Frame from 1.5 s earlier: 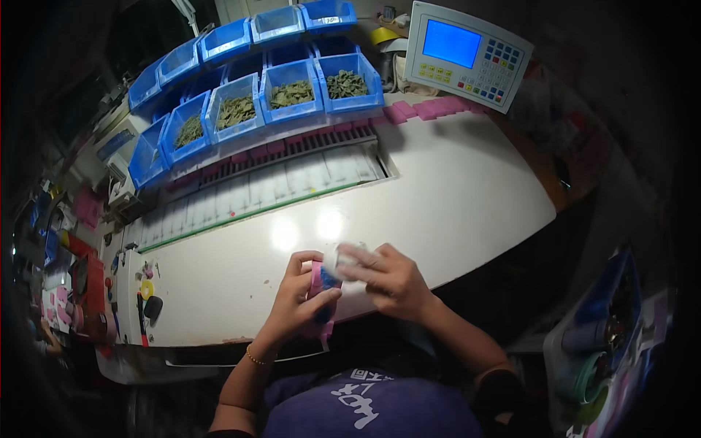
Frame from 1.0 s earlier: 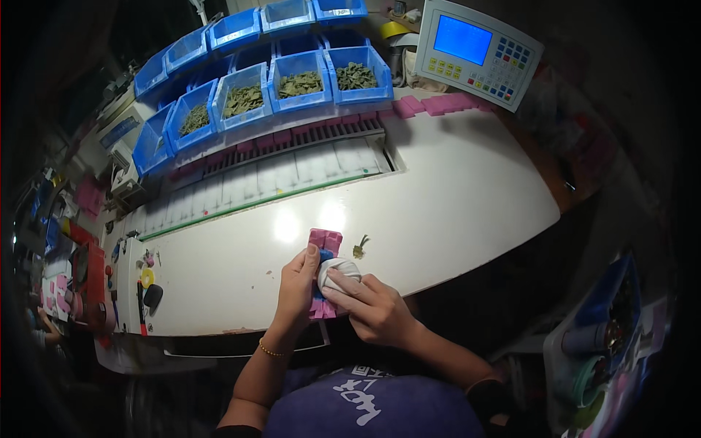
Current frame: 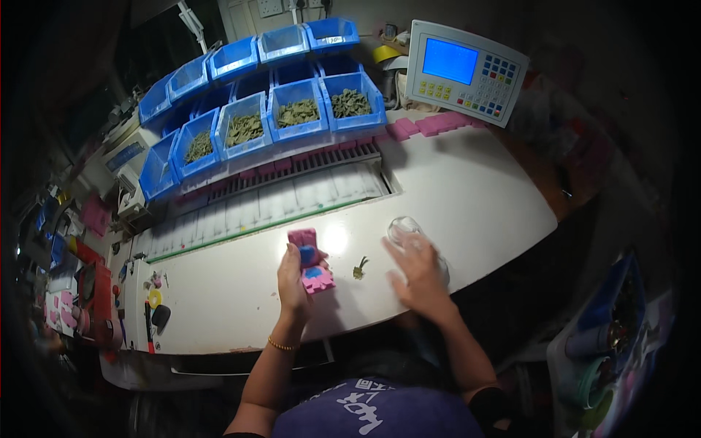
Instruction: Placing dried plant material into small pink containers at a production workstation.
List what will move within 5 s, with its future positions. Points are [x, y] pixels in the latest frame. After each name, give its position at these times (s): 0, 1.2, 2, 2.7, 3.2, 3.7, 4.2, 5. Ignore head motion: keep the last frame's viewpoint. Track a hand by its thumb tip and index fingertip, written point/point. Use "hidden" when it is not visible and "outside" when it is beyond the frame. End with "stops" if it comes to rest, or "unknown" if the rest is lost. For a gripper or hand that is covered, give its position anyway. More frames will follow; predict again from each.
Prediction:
pink rubber mold: [311, 262] [277, 275] [204, 215] stops
small green stemmed piece: [359, 269] [360, 266] [338, 275] [351, 271] [354, 279] [366, 276] [368, 280] [376, 269]
left hand: [287, 244]/[313, 249] [286, 286]/[270, 264] [322, 288]/[324, 275] [346, 278]/[354, 287] [355, 288]/[355, 297] [349, 291]/[361, 301] [358, 297]/[362, 301] [320, 337]/[321, 338]
right hand: [393, 274]/[386, 244] [371, 267]/[367, 260] [354, 276]/[360, 265] [376, 281]/[368, 268] [366, 295]/[355, 289] [369, 291]/[358, 292] [366, 292]/[362, 294] [371, 281]/[363, 279]

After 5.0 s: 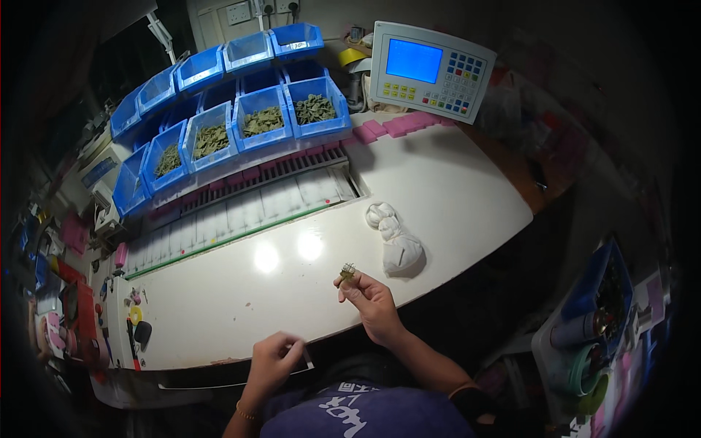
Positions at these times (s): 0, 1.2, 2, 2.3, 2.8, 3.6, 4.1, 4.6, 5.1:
knotted white cloth pouch: [396, 241] [396, 241] [426, 226] [440, 223] [425, 234] stops
small green stemmed piece: [347, 274] [330, 254] hidden hidden hidden hidden hidden hidden hidden
row of pink rubber molds: [388, 128] [388, 128] [388, 128] [388, 128] [388, 128] [391, 134] [394, 196] [266, 248] [236, 256]
pink rubber mold: hidden hidden hidden hidden hidden hidden [439, 170] [360, 212] [336, 218]
pink rubber mold: hidden hidden hidden hidden hidden hidden [429, 177] [341, 221] [314, 225]
left hand: [299, 344]/[299, 345] [323, 268]/[330, 273] [204, 128]/[198, 139] [291, 175]/[280, 189] [359, 156]/[351, 130] [388, 158]/[374, 136] [375, 237]/[350, 205] [236, 291]/[214, 251] [226, 290]/[200, 249]
right hand: [343, 286]/[335, 285] [357, 269]/[354, 257] [433, 244]/[428, 224] [446, 234]/[434, 220] [454, 140]/[463, 126] [445, 130]/[449, 123] [436, 175]/[435, 164] [346, 252]/[330, 214] [361, 249]/[356, 219]

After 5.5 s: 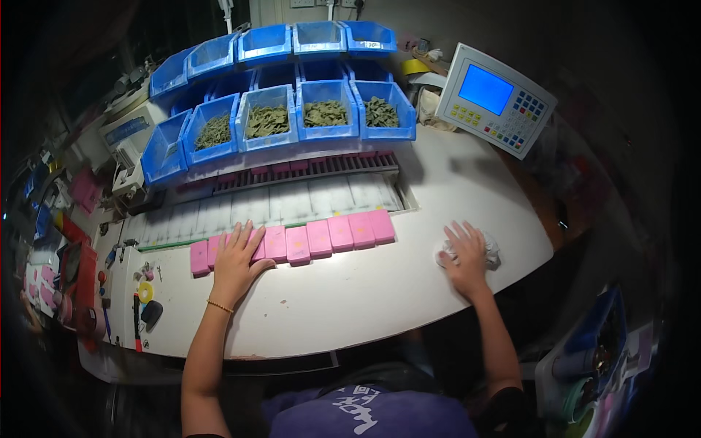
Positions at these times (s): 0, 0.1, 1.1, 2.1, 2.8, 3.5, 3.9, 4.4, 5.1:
pink rubber mold: [381, 227] [381, 227] [351, 303] [349, 316] [332, 309] [341, 326] [341, 328] [346, 328] [316, 313]
left hand: [276, 267]/[263, 230] [279, 268]/[265, 231] [363, 318]/[353, 284] [354, 327]/[348, 297] [312, 296]/[334, 283] [319, 293]/[342, 307] [328, 296]/[343, 309] [335, 294]/[348, 306] [298, 275]/[326, 285]
right hand: [435, 258]/[439, 234] [418, 259]/[425, 228] [375, 295]/[357, 297] [353, 302]/[345, 283] [355, 325]/[352, 288] [359, 310]/[344, 295] [362, 312]/[344, 298] [358, 317]/[355, 313] [480, 257]/[462, 235]

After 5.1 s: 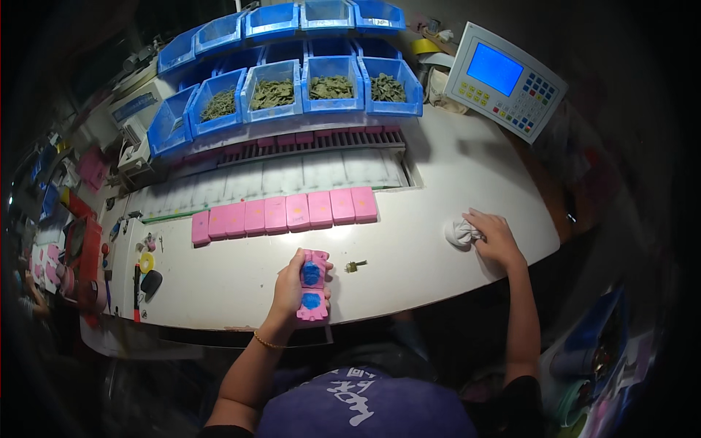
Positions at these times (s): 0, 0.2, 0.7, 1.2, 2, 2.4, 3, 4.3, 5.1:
knotted white cloth pouch: [473, 232] [464, 227] [345, 280] [359, 284] [438, 250] stops
pink rubber mold: [312, 287] [315, 287] [344, 317] [344, 291] [423, 280] [434, 272] [414, 279] [437, 287] [413, 283]
left hand: [296, 247]/[324, 259] [303, 246]/[329, 259] [307, 245]/[337, 262] [294, 236]/[320, 236] [345, 276]/[344, 270] [349, 291]/[344, 274] [347, 289]/[342, 274] [351, 300]/[350, 284] [340, 292]/[335, 275]
right hand: [484, 240]/[466, 216] [468, 243]/[458, 213] [362, 295]/[333, 285] [368, 313]/[347, 284] [355, 283]/[350, 266] [355, 288]/[353, 268] [357, 286]/[350, 267] [366, 297]/[359, 281] [374, 287]/[368, 279]

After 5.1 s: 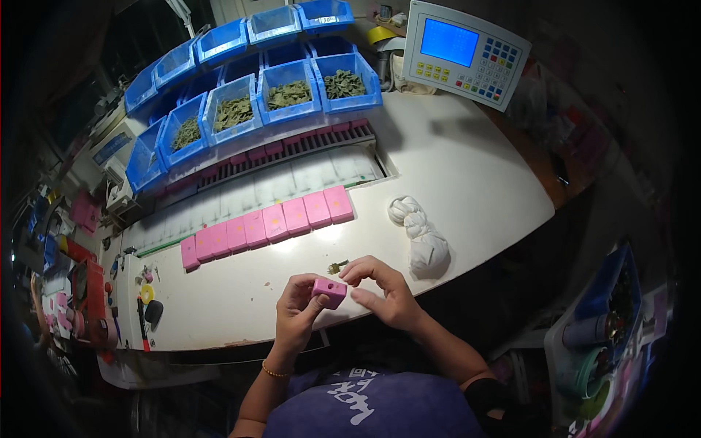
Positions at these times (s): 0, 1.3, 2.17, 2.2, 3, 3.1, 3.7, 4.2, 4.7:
pink rubber mold: [330, 292] [210, 199] [154, 224] stops
small green stemmed piece: [336, 267] [336, 267] [321, 273] [321, 273] [329, 278] [329, 277] [335, 274] stops
left hand: [326, 296]/[320, 279] [236, 205]/[223, 200] [333, 287]/[337, 274] [334, 286]/[338, 272] [322, 287]/[335, 301] [323, 289]/[336, 302] [331, 297]/[336, 293] stops
right hand: [358, 287]/[350, 279] [372, 279]/[376, 281] [340, 274]/[341, 275] [339, 275]/[339, 278] [339, 291]/[325, 289] [339, 292]/[326, 291] [339, 287]/[331, 285] stops

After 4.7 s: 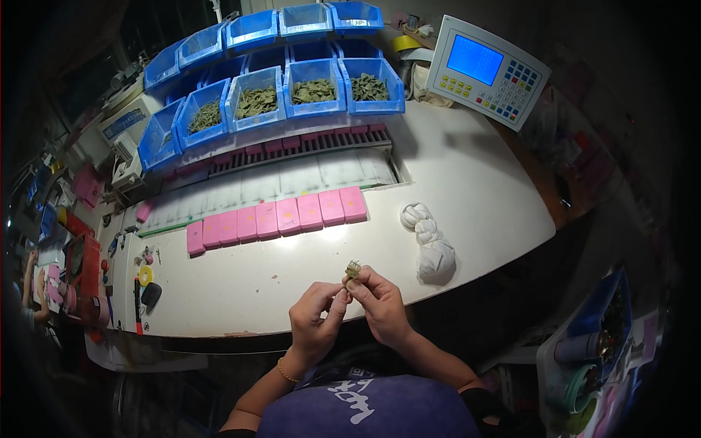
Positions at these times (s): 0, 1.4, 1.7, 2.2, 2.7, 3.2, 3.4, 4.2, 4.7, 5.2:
pink rubber mold: [353, 205] [353, 205] [353, 205] [359, 202] [344, 267] [336, 288] [339, 289] [315, 286] [307, 279] [296, 292]
small green stemmed piece: [352, 272] [334, 294] [321, 238] hidden hidden hidden hidden hidden hidden hidden
left hand: [344, 295]/[345, 289] [318, 314]/[325, 309] [304, 240]/[310, 247] [298, 191]/[295, 208] [353, 286]/[345, 250] [342, 302]/[334, 277] [344, 304]/[335, 279] [279, 267]/[317, 263] [280, 261]/[303, 259] [265, 260]/[303, 261]
right hand: [350, 287]/[345, 284] [334, 302]/[329, 296] [344, 289]/[340, 276] [353, 223]/[360, 186] [366, 260]/[340, 277] [333, 302]/[332, 270] [341, 294]/[335, 268] [325, 302]/[329, 281] [342, 268]/[349, 255] [321, 324]/[321, 303]

